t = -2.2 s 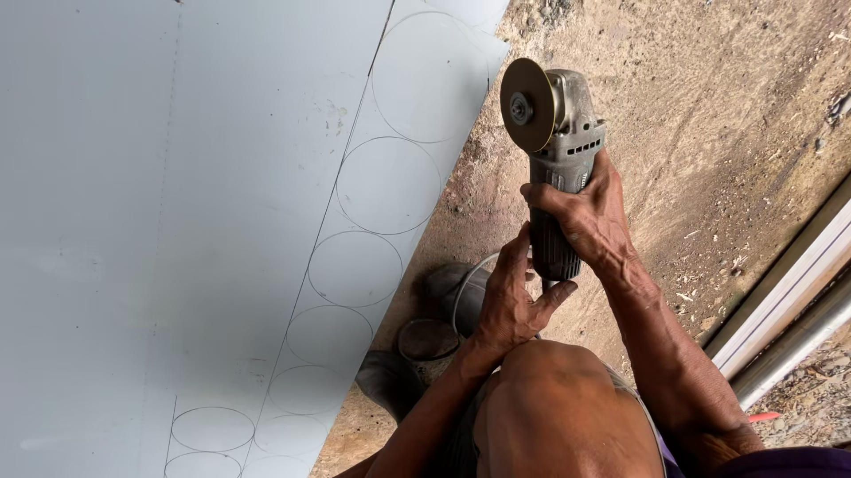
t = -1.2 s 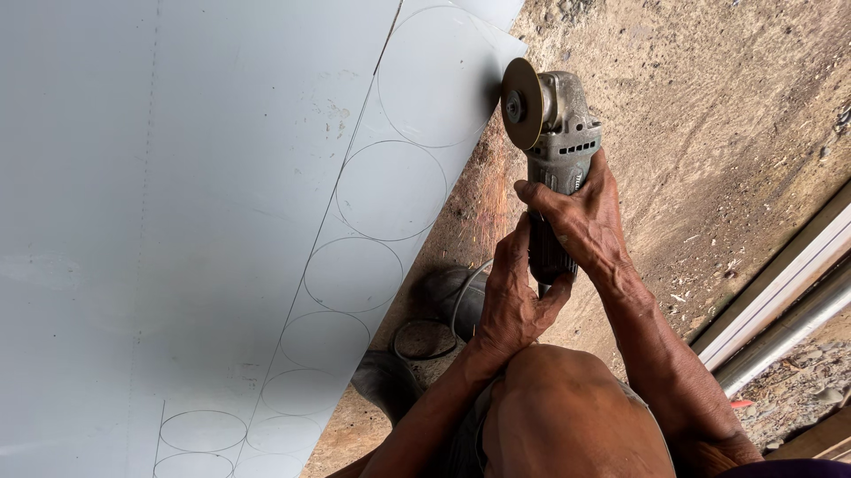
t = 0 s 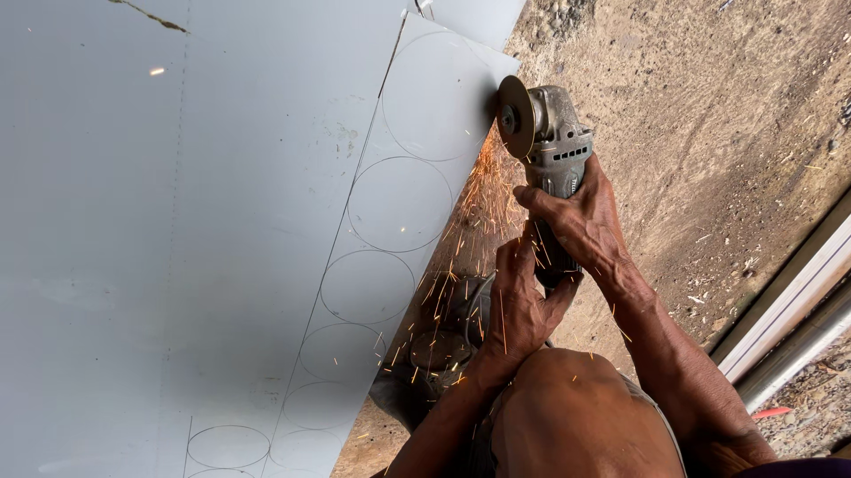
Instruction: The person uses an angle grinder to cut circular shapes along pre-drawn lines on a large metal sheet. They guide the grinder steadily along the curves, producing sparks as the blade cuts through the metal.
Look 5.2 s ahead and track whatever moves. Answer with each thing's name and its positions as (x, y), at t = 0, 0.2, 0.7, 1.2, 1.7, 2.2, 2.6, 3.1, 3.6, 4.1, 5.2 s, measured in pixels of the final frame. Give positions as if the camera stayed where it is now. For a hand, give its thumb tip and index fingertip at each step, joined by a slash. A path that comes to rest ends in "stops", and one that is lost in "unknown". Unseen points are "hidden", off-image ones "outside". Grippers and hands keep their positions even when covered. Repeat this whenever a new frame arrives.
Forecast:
angle grinder: (555, 169) (557, 169) (559, 164) (564, 159) (618, 153) (583, 157) (573, 172) (568, 167) (567, 164) stops
left hand: (579, 280)/(530, 219) (575, 283)/(530, 222) (582, 277)/(533, 216) (589, 272)/(540, 213) (610, 287)/(573, 216) (597, 270)/(557, 213) (591, 279)/(549, 224) (589, 276)/(542, 217) (584, 276)/(540, 218) (584, 273)/(535, 219) (587, 268)/(541, 217)
right hand: (523, 198)/(556, 153) (524, 199)/(558, 152) (525, 193)/(562, 145) (531, 189)/(565, 141) (576, 195)/(617, 145) (553, 193)/(589, 139) (541, 202)/(579, 150) (535, 197)/(574, 150) (533, 196)/(577, 148) (528, 197)/(570, 151) (529, 195)/(565, 152)

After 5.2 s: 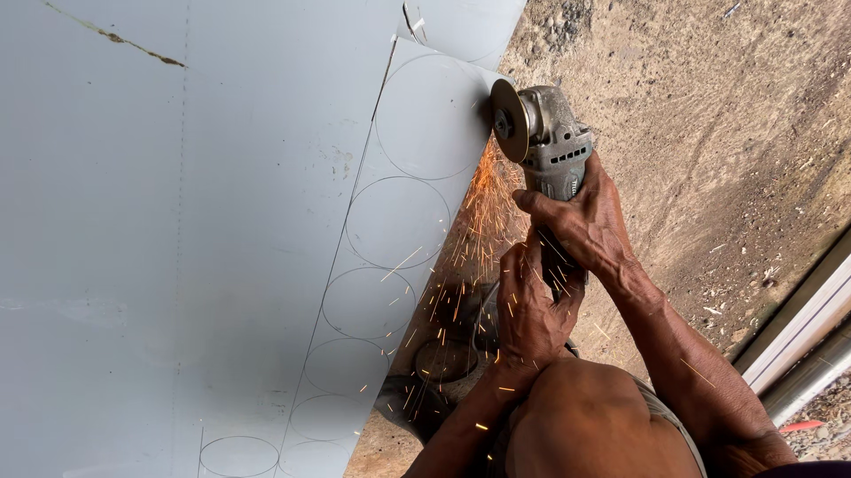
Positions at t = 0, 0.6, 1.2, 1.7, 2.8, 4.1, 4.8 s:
angle grinder: (555, 170) (558, 164) (571, 165) (563, 163) (563, 156) (606, 131) (568, 145)
left hand: (584, 275)/(536, 225) (586, 272)/(537, 224) (598, 283)/(548, 225) (596, 280)/(545, 223) (594, 272)/(545, 217) (644, 262)/(588, 201) (606, 261)/(553, 209)
right hand: (522, 203)/(560, 157) (523, 197)/(562, 149) (538, 198)/(578, 146) (532, 199)/(568, 152) (533, 193)/(565, 147) (573, 180)/(607, 113) (540, 186)/(574, 126)

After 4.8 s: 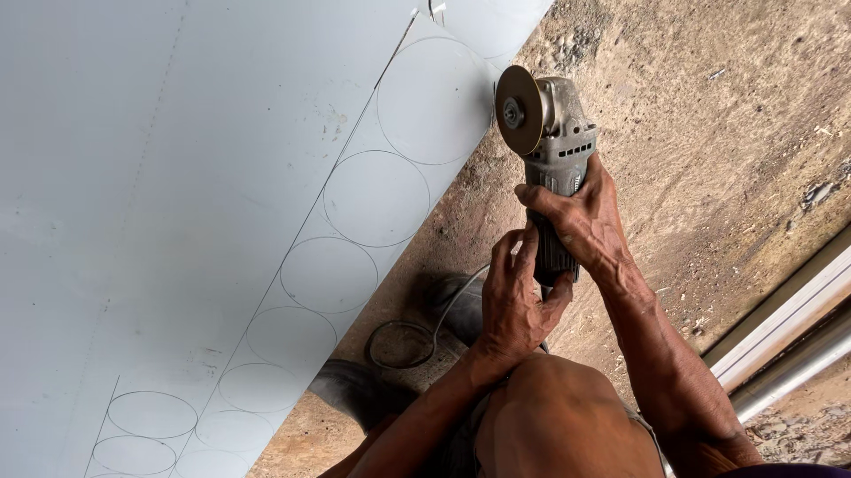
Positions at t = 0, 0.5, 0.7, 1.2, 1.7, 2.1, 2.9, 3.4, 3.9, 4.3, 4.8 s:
angle grinder: (556, 165) (553, 170) (553, 172) (552, 165) (552, 165) (552, 157) (576, 141) (560, 146) (555, 151) stops
left hand: (568, 281)/(531, 221) (566, 284)/(527, 224) (563, 284)/(525, 225) (562, 284)/(521, 221) (563, 294)/(520, 233) (557, 276)/(524, 225) (588, 271)/(549, 208) (576, 277)/(536, 216) (567, 280)/(526, 219) stops
right hand: (523, 197)/(564, 149) (519, 198)/(561, 153) (518, 200)/(560, 155) (512, 191)/(564, 144) (510, 190)/(585, 147) (514, 182)/(554, 139) (534, 171)/(586, 120) (521, 179)/(568, 136) (519, 185)/(563, 147) (514, 185)/(559, 140) (513, 183)/(564, 140)

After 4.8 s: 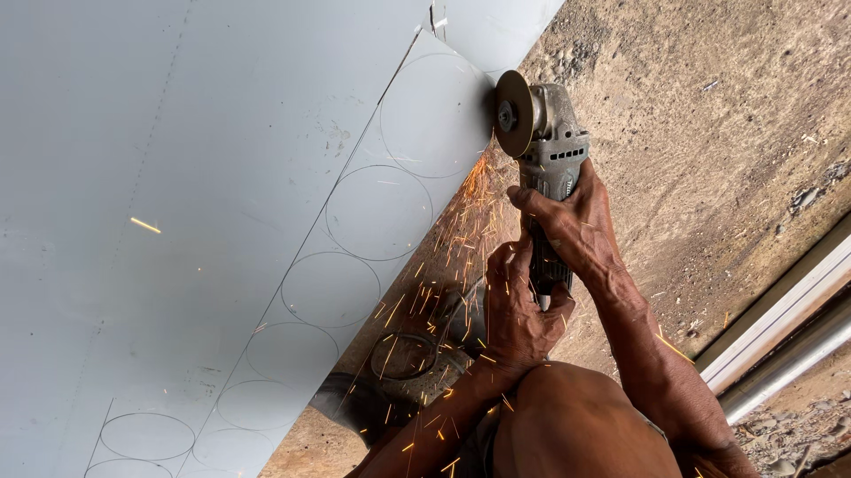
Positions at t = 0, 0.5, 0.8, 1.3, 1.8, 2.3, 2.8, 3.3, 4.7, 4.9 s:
angle grinder: (549, 169) (549, 166) (548, 169) (550, 164) (597, 159) (589, 144) (580, 148) (572, 145) (564, 145) (564, 145)
left hand: (564, 294)/(529, 238) (559, 288)/(527, 232) (561, 288)/(525, 229) (558, 281)/(527, 224) (581, 291)/(566, 224) (624, 267)/(578, 190) (634, 268)/(561, 190) (629, 257)/(555, 189) (615, 255)/(545, 196) (615, 255)/(545, 198)
right hand: (514, 197)/(561, 153) (513, 193)/(554, 154) (514, 199)/(547, 162) (513, 189)/(551, 146) (564, 190)/(592, 134) (558, 176)/(577, 129) (548, 181)/(569, 123) (544, 179)/(566, 120) (535, 177)/(559, 129) (535, 178)/(559, 131)

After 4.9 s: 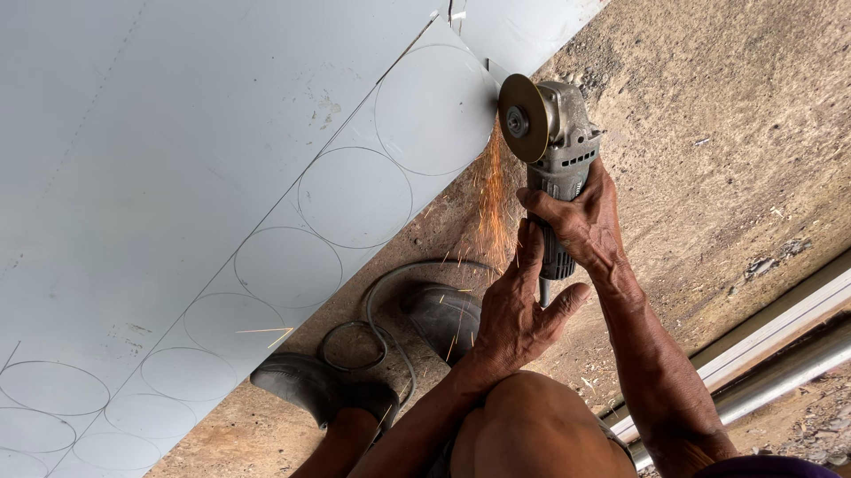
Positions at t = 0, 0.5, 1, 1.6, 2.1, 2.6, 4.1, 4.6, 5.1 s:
left hand: (585, 290)/(530, 220) (583, 291)/(529, 217) (583, 292)/(528, 219) (581, 293)/(532, 219) (586, 290)/(537, 217) (582, 296)/(530, 223) (601, 289)/(545, 209) stops
right hand: (524, 198)/(556, 156) (522, 200)/(556, 151) (516, 200)/(553, 145) (510, 201)/(554, 150) (515, 194)/(552, 136) (515, 203)/(546, 141) (518, 188)/(550, 132) stops

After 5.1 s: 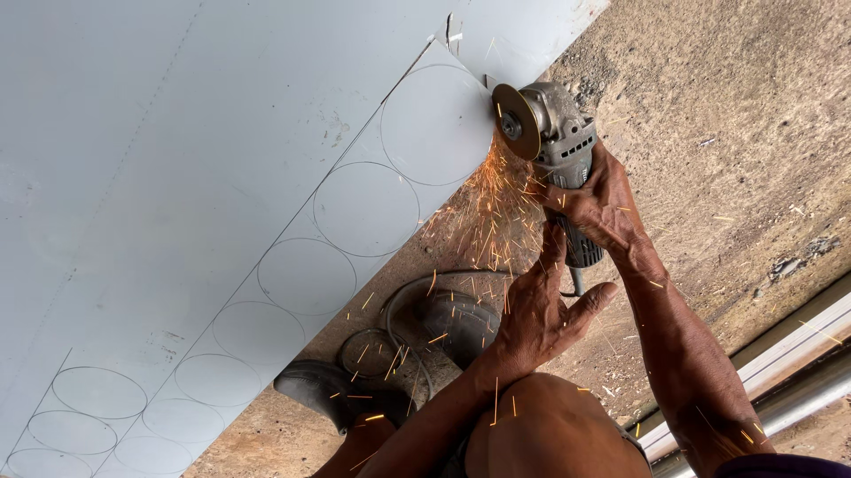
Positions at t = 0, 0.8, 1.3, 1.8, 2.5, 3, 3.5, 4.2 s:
angle grinder: (562, 163) (566, 155) (566, 154) (567, 149) (564, 153) (567, 150) (569, 142) (715, 159)
left hand: (611, 290)/(554, 211) (619, 290)/(559, 207) (622, 288)/(560, 206) (621, 283)/(566, 206) (624, 285)/(563, 202) (627, 282)/(568, 206) (627, 281)/(568, 209) (486, 244)/(489, 258)
right hand: (532, 194)/(559, 139) (534, 188)/(562, 129) (539, 186)/(559, 137) (538, 182)/(560, 131) (540, 183)/(560, 129) (540, 184)/(561, 126) (539, 176)/(559, 120) (678, 195)/(684, 141)

